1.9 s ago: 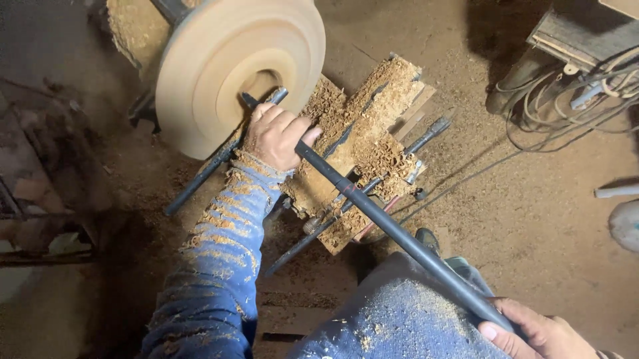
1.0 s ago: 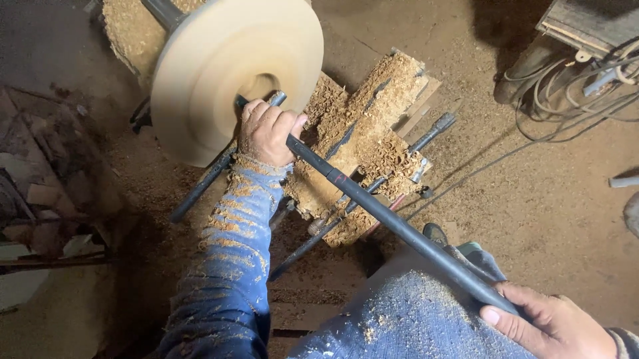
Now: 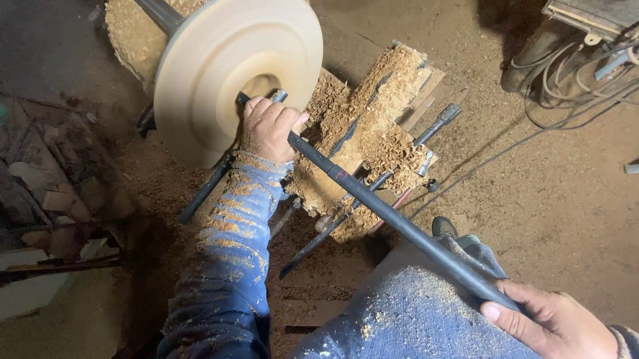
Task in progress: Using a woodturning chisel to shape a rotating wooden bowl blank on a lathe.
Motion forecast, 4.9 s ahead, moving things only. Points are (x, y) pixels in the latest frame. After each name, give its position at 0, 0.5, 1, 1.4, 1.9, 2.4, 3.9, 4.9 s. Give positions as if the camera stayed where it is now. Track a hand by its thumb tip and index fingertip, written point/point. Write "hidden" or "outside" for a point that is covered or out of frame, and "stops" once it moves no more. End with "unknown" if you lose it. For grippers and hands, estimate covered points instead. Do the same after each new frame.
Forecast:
right hand: (490, 316)/(473, 300) (486, 320)/(466, 301) (479, 321)/(462, 311) (475, 326)/(455, 312) (470, 327)/(453, 306) (498, 307)/(482, 286) (490, 316)/(468, 289) (478, 322)/(455, 295)

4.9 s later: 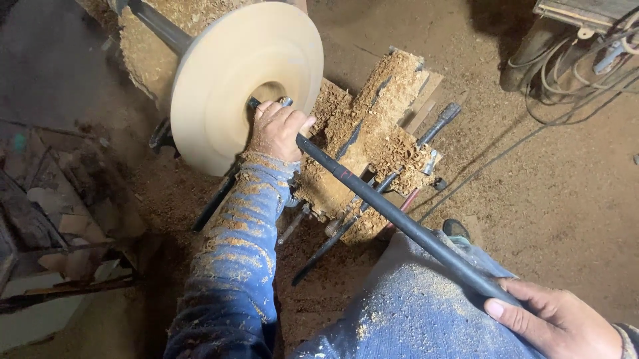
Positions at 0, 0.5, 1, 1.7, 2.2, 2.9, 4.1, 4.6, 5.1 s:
long dark metal woodturning chisel: (386, 209) (392, 208) (396, 204) (394, 200) (394, 203) (394, 205) (396, 201) (399, 204) (403, 208)
left hand: (312, 115)/(299, 130) (310, 113)/(315, 119) (321, 112)/(303, 130) (316, 113)/(300, 131) (317, 114)/(299, 133) (320, 116)/(300, 134) (311, 117)/(298, 135) (314, 125)/(300, 142) (316, 140)/(293, 150)
right hand: (494, 311)/(469, 286) (498, 314)/(481, 293) (506, 301)/(488, 276) (504, 291)/(491, 275) (503, 296)/(482, 272) (496, 298)/(482, 276) (512, 290)/(497, 264) (516, 289)/(504, 271) (536, 289)/(523, 271)

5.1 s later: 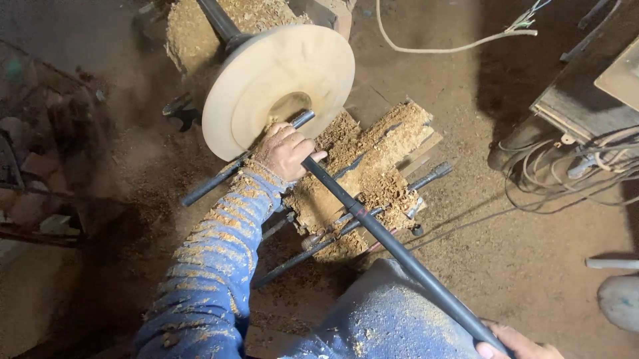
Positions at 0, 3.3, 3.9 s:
left hand: (328, 153)/(303, 156) (318, 151)/(302, 157) (315, 152)/(301, 155)
right hand: (480, 343)/(472, 324) (483, 357)/(476, 336) (481, 358)/(470, 334)

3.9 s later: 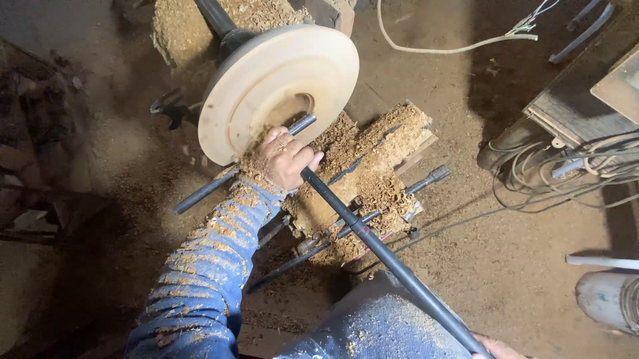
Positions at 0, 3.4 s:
left hand: (321, 159)/(305, 161) (328, 151)/(316, 150)

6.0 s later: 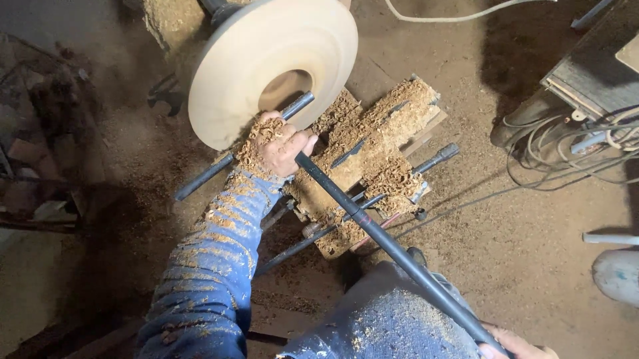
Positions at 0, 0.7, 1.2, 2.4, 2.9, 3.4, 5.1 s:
left hand: (311, 136)/(309, 147) (314, 132)/(312, 142) (312, 134)/(307, 144) (322, 137)/(310, 134) (323, 137)/(312, 137) (320, 130)/(314, 136) (280, 134)/(276, 123)

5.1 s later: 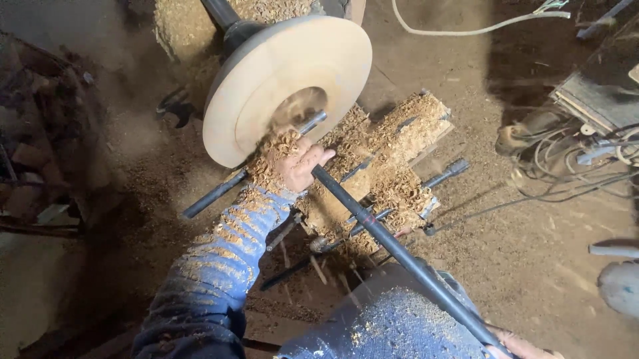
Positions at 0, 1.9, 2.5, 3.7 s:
left hand: (295, 151)/(291, 141) (334, 156)/(320, 153) (336, 151)/(323, 153) (336, 156)/(320, 157)
right hand: (491, 353)/(478, 324) outside/(463, 339) (494, 349)/(480, 325) outside/(459, 338)

